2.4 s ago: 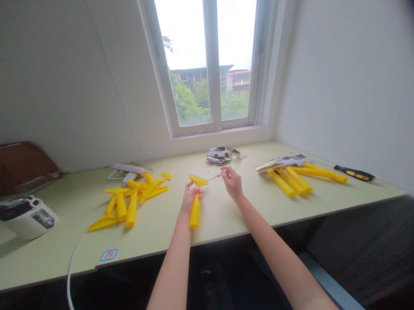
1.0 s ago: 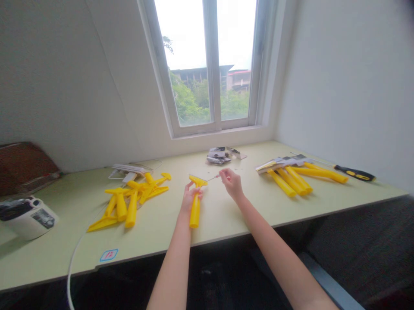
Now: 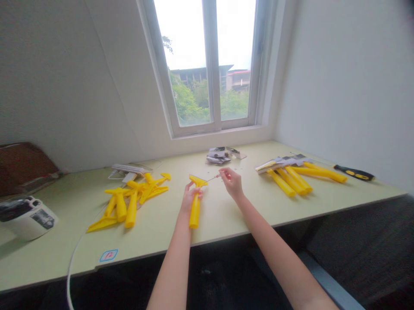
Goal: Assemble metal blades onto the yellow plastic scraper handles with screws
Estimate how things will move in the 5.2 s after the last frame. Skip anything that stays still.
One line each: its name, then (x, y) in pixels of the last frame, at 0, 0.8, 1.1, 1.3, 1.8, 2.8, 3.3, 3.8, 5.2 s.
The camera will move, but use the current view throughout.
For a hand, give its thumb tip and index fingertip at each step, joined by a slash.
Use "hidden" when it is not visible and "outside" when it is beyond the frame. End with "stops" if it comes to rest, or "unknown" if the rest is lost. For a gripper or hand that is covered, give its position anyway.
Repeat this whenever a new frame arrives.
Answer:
small screwdriver: (217, 176) (218, 175) (217, 175) (217, 175) (217, 175) (217, 175) (217, 176) (218, 176) (212, 185)
left hand: (201, 188)/(194, 181) (200, 189)/(194, 181) (200, 188)/(194, 182) (200, 188)/(194, 181) (200, 188)/(194, 181) (200, 187)/(194, 180) (200, 188)/(194, 180) (201, 188)/(195, 181) (189, 187)/(190, 181)
right hand: (222, 172)/(219, 172) (223, 172)/(221, 169) (223, 171)/(222, 172) (222, 171)/(220, 170) (220, 171)/(221, 174) (222, 171)/(221, 174) (221, 171)/(221, 174) (222, 171)/(222, 175) (216, 186)/(212, 187)

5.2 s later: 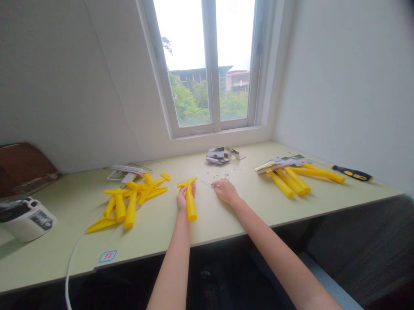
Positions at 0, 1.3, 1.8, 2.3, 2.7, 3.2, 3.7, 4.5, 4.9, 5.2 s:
yellow scraper with blade: (190, 200) (195, 200) (195, 201) (190, 198) (190, 192) (192, 184) (199, 185) (222, 195) stops
black and white cardboard sleeve: hidden (229, 156) (227, 156) (216, 154) (215, 174) (214, 184) (217, 186) (213, 187) (210, 183) (200, 183)
left hand: (188, 187)/(190, 181) (192, 187)/(191, 183) (192, 187)/(190, 184) (185, 187)/(187, 181) (179, 185)/(181, 179) (182, 183)/(181, 180) (192, 182)/(191, 180) (211, 192)/(210, 184) (207, 194)/(209, 181) (191, 182)/(198, 178)
right hand: (215, 186)/(212, 187) (223, 167)/(224, 165) (221, 167)/(221, 164) (226, 159)/(221, 153) (226, 176)/(222, 174) (225, 182)/(220, 182) (225, 182)/(218, 180) (221, 184)/(217, 181) (221, 187)/(216, 177) (223, 198)/(213, 182)

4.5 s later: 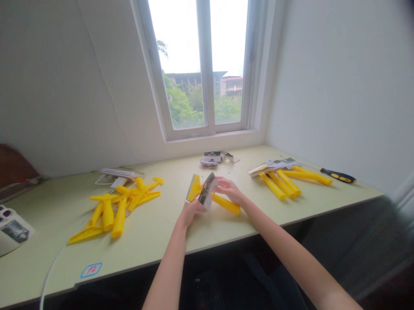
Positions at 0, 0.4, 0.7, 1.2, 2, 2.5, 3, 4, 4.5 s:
yellow scraper with blade: (216, 199) (219, 196) (218, 197) (220, 198) (222, 200) (218, 198) (275, 185) (272, 178) (279, 183)
black and white cardboard sleeve: (207, 191) (204, 187) (194, 187) (199, 188) (200, 192) (199, 192) (249, 171) (256, 167) (260, 165)
left hand: (205, 196)/(204, 188) (201, 199)/(204, 185) (185, 186)/(192, 182) (196, 190)/(197, 182) (195, 197)/(195, 187) (195, 191)/(195, 185) (195, 190)/(198, 187) (198, 194)/(201, 189) (198, 195)/(201, 190)
right hand: (215, 188)/(211, 185) (215, 191)/(211, 181) (218, 202)/(207, 186) (223, 205)/(209, 191) (219, 197)/(213, 194) (205, 195)/(204, 191) (254, 175)/(256, 171) (261, 171)/(258, 171) (258, 177)/(256, 173)

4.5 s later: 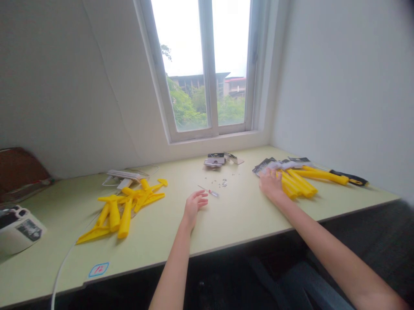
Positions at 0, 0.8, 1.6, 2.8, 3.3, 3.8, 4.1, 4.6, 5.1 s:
yellow plastic scraper handle: (140, 202) (140, 202) (140, 198) (205, 192) (205, 195) stops
yellow plastic scraper handle: (125, 218) (125, 218) (125, 218) (125, 218) (118, 219) (113, 220) (118, 220) stops
left hand: (202, 197)/(205, 192) (204, 201)/(208, 196) (145, 201)/(147, 196) (183, 188)/(182, 183) (147, 210)/(140, 212) (144, 209)/(140, 211) (143, 211)/(141, 212) (140, 213)/(143, 215) (152, 214)/(157, 208)
right hand: (263, 179)/(261, 175) (254, 182)/(252, 180) (237, 190)/(234, 192) (213, 201)/(208, 192) (215, 204)/(212, 196) (215, 205)/(212, 197) (215, 205)/(211, 196) (216, 205)/(212, 198) (216, 204)/(214, 200)

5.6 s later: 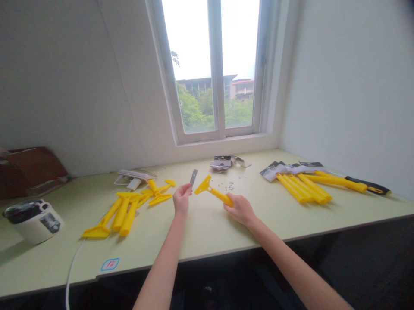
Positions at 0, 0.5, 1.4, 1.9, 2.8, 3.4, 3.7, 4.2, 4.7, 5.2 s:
yellow plastic scraper handle: (218, 195) (218, 197) (224, 218) (225, 220) (224, 220) (224, 213) (223, 214) (215, 218) (200, 222) (197, 224)
metal blade: (193, 179) (196, 181) (211, 191) (213, 192) (210, 188) (227, 180) (226, 177) (215, 183) (208, 191) (207, 192)
left hand: (191, 187)/(190, 185) (194, 190)/(191, 186) (207, 198)/(207, 194) (208, 199)/(209, 195) (206, 198)/(207, 193) (203, 196)/(205, 192) (200, 192)/(208, 193) (207, 199)/(209, 194) (208, 199)/(211, 194) (205, 194)/(208, 194)
right hand: (227, 204)/(226, 202) (226, 206)/(226, 204) (214, 189)/(214, 193) (218, 190)/(217, 194) (213, 191)/(209, 189) (231, 176)/(225, 173) (228, 178)/(220, 174) (219, 186)/(217, 181) (214, 192)/(212, 191) (213, 194)/(210, 195)

